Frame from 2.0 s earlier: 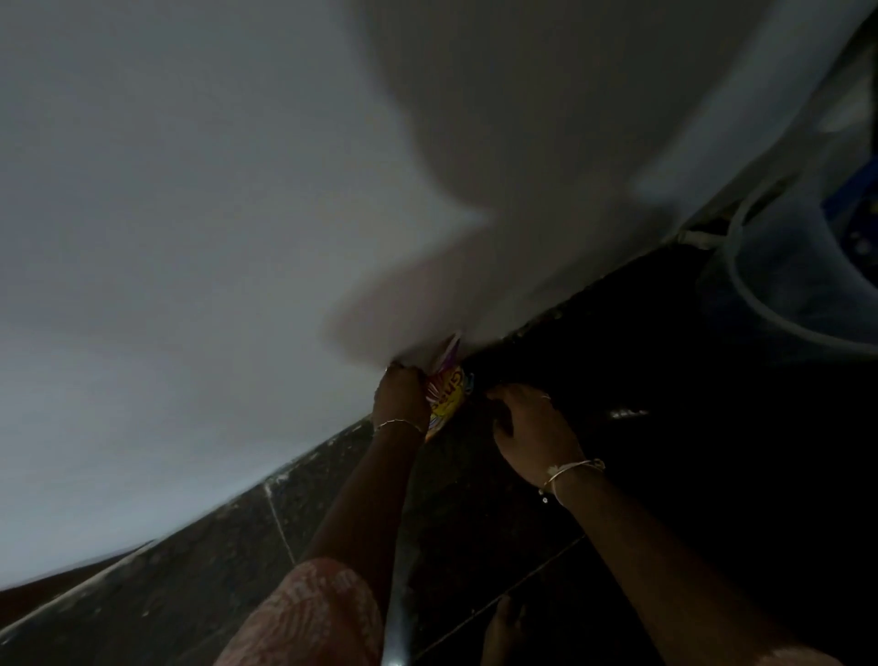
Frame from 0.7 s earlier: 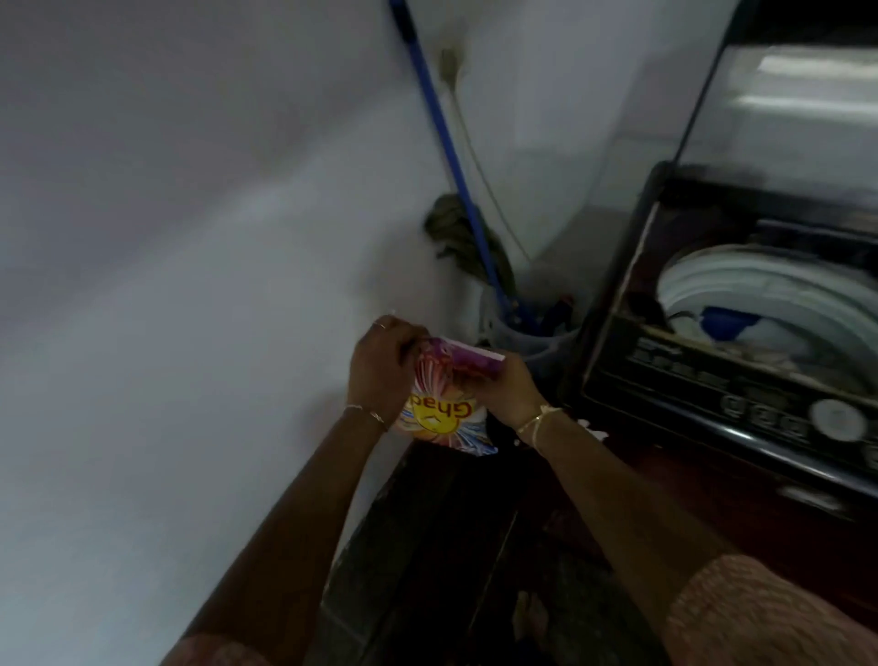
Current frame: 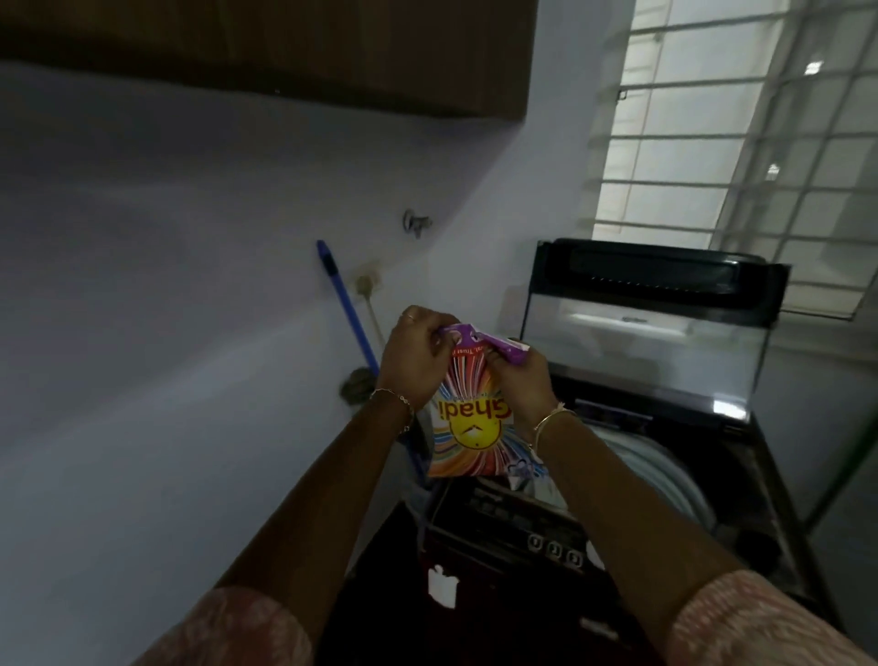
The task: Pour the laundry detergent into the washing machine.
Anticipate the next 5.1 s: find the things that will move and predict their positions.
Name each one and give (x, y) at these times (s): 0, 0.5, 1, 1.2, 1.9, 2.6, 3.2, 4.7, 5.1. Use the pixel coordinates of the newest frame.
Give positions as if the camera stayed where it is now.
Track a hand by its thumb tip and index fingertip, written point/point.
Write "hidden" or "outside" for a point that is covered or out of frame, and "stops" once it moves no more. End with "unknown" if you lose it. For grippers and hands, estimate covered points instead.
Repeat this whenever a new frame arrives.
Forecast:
colorful Ghadi detergent packet: (472, 406) (622, 373) (666, 384) (669, 383) (658, 428) (671, 472) (665, 476) (685, 467) (689, 463)
left hand: (454, 329)/(456, 316) (545, 373)/(582, 411) (619, 391)/(655, 429) (643, 380)/(684, 413) (642, 415)/(661, 429) (640, 461)/(630, 454) (637, 465)/(619, 444) (665, 448)/(643, 421) (669, 443)/(646, 417)
right hand: (483, 349)/(479, 344) (653, 318)/(635, 321) (710, 319)/(703, 321) (704, 319)/(701, 319) (738, 387)/(715, 400) (739, 514)/(742, 494) (737, 520)/(740, 498) (761, 507)/(756, 506) (764, 503)/(755, 500)

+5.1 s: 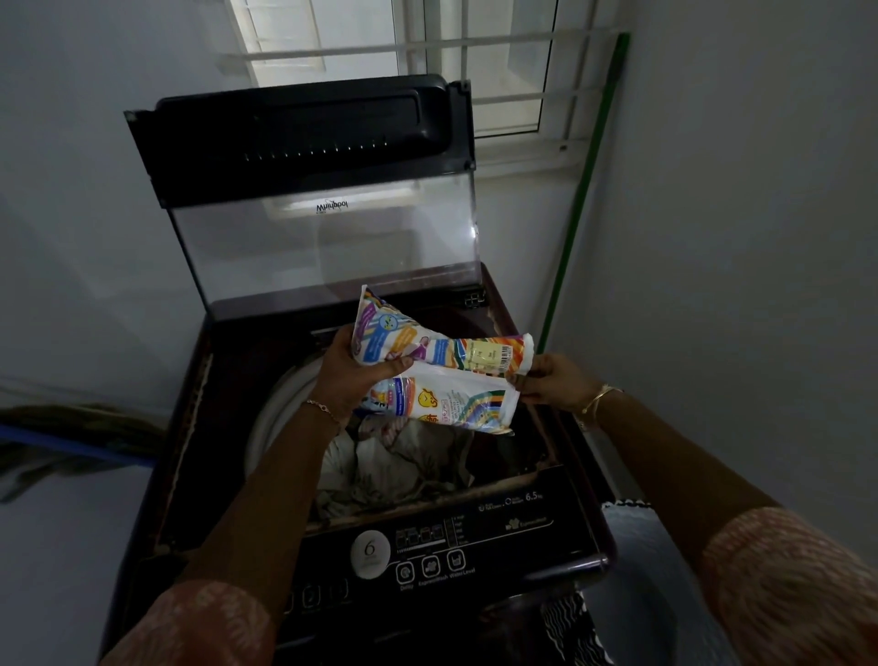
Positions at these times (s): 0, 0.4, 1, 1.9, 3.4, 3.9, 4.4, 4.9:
colorful Ghadi detergent packet: (436, 372) (439, 373) (437, 364) (441, 365) (432, 386) (387, 373) (311, 385) outside
left hand: (408, 366)/(380, 337) (410, 364)/(383, 336) (411, 354)/(384, 326) (414, 357)/(390, 331) (400, 390)/(423, 398) (354, 375)/(397, 393) (315, 349)/(300, 339) outside
right hand: (509, 381)/(503, 376) (513, 385)/(505, 375) (517, 361)/(509, 366) (524, 358)/(516, 360) (476, 329)/(481, 335) (396, 296)/(396, 293) (306, 297)/(304, 302) outside

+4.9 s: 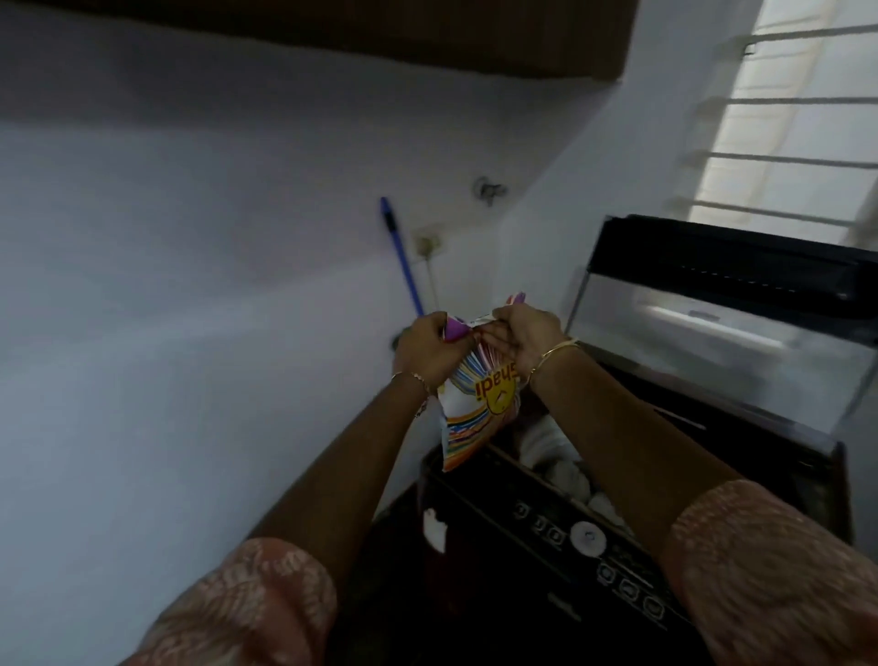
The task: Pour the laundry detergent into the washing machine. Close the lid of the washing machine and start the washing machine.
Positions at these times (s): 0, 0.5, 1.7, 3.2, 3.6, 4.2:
colorful Ghadi detergent packet: (479, 387) (314, 431) (339, 544) (310, 553) stops
left hand: (476, 336)/(465, 337) (290, 369)/(293, 368) (319, 528)/(321, 521) (331, 484)/(335, 470) (389, 443)/(391, 445) (569, 483)/(561, 494)
right hand: (492, 316)/(491, 317) (313, 363)/(308, 363) (327, 525)/(329, 534) (341, 483)/(348, 468) (390, 451)/(395, 447) (590, 500)/(581, 488)

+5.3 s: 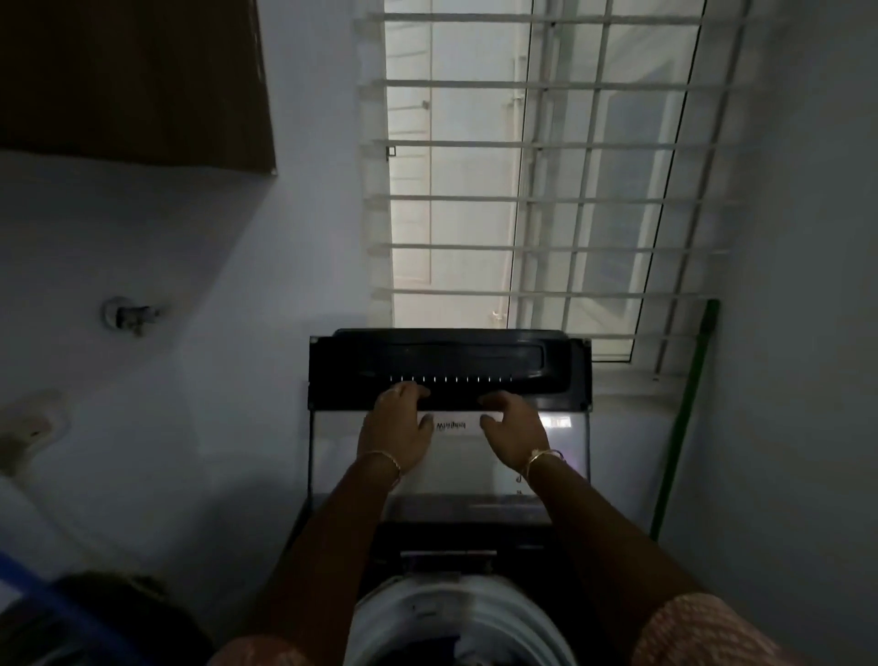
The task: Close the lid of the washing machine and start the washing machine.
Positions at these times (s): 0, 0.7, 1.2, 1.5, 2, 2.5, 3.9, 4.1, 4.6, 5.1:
black and glass washing machine lid: (450, 416) (450, 421) (454, 424) (454, 432) (457, 470) (469, 541) outside stops
left hand: (430, 414)/(426, 393) (452, 336)/(435, 329) (447, 329)/(434, 333) (437, 334)/(434, 337) (458, 383)/(435, 390) (466, 548)/(436, 536) outside outside outside outside
right hand: (483, 421)/(478, 404) (473, 337)/(480, 329) (475, 332)/(487, 334) (495, 334)/(495, 340) (512, 384)/(505, 383) (517, 554)/(535, 538) outside outside outside outside

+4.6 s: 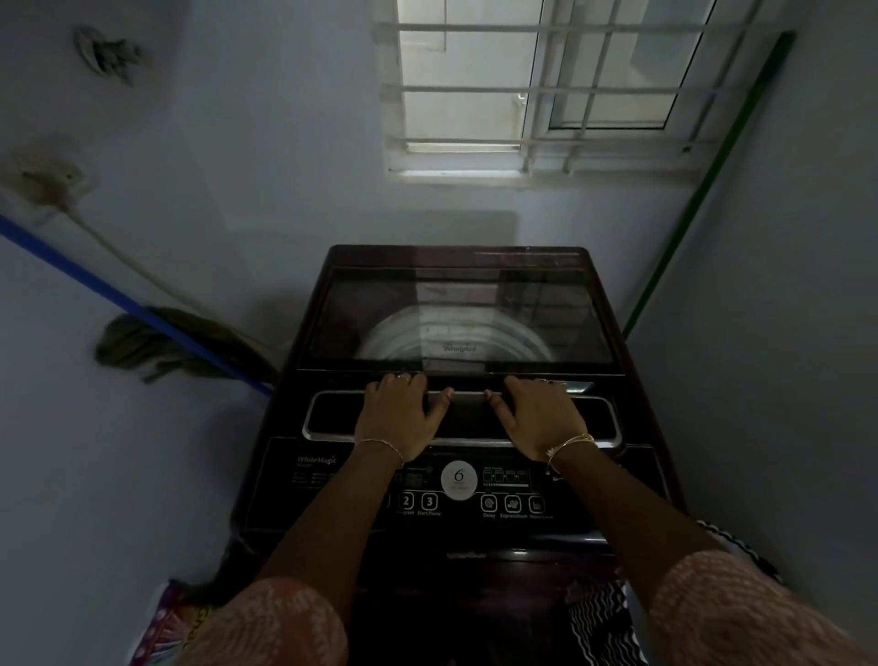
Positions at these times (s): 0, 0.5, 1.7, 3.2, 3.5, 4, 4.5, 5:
black and glass washing machine lid: (461, 349) (460, 349) (476, 329) stops
left hand: (445, 390)/(420, 393) (438, 393)/(418, 398) (194, 320)/(170, 284) (97, 231)/(85, 199) (114, 203)/(103, 169) (163, 200)/(155, 159) (272, 238)/(256, 195) (367, 350)/(345, 303)
right hand: (491, 392)/(509, 401) (495, 391)/(508, 402) (235, 300)/(229, 256) (146, 226)/(144, 191) (158, 222)/(156, 186) (188, 217)/(185, 173) (295, 251)/(288, 199) (398, 368)/(389, 310)

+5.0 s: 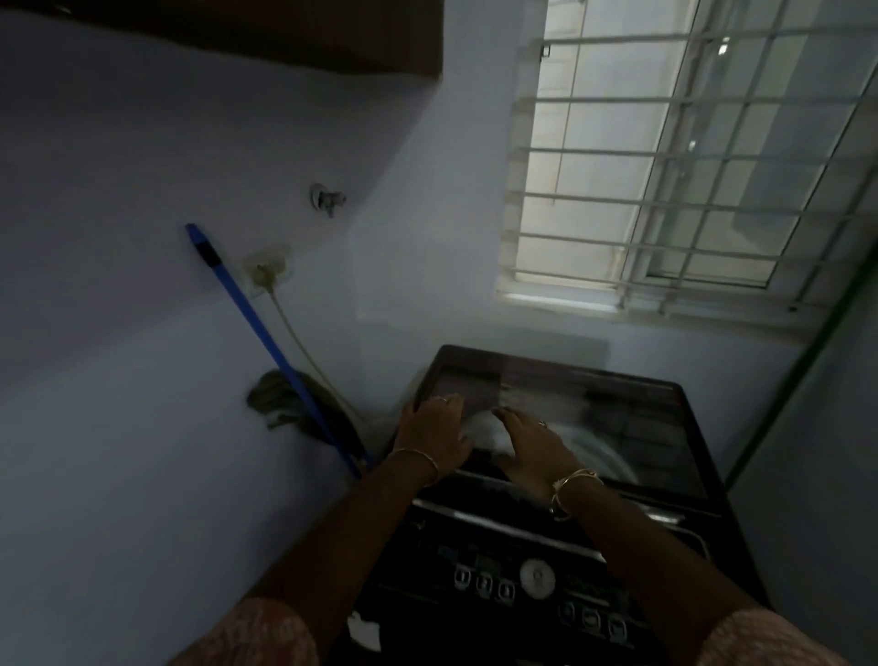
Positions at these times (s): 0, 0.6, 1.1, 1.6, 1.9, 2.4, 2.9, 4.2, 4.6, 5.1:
left hand: (472, 433)/(461, 391) (458, 571)/(466, 544) (450, 628)/(459, 562) (454, 626)/(461, 560) (452, 626)/(462, 559) (457, 641)/(462, 558) (461, 643)/(480, 561) (467, 653)/(488, 566) stops
right hand: (496, 454)/(495, 403) (503, 573)/(512, 515) (506, 619)/(534, 547) (509, 622)/(542, 539) stops

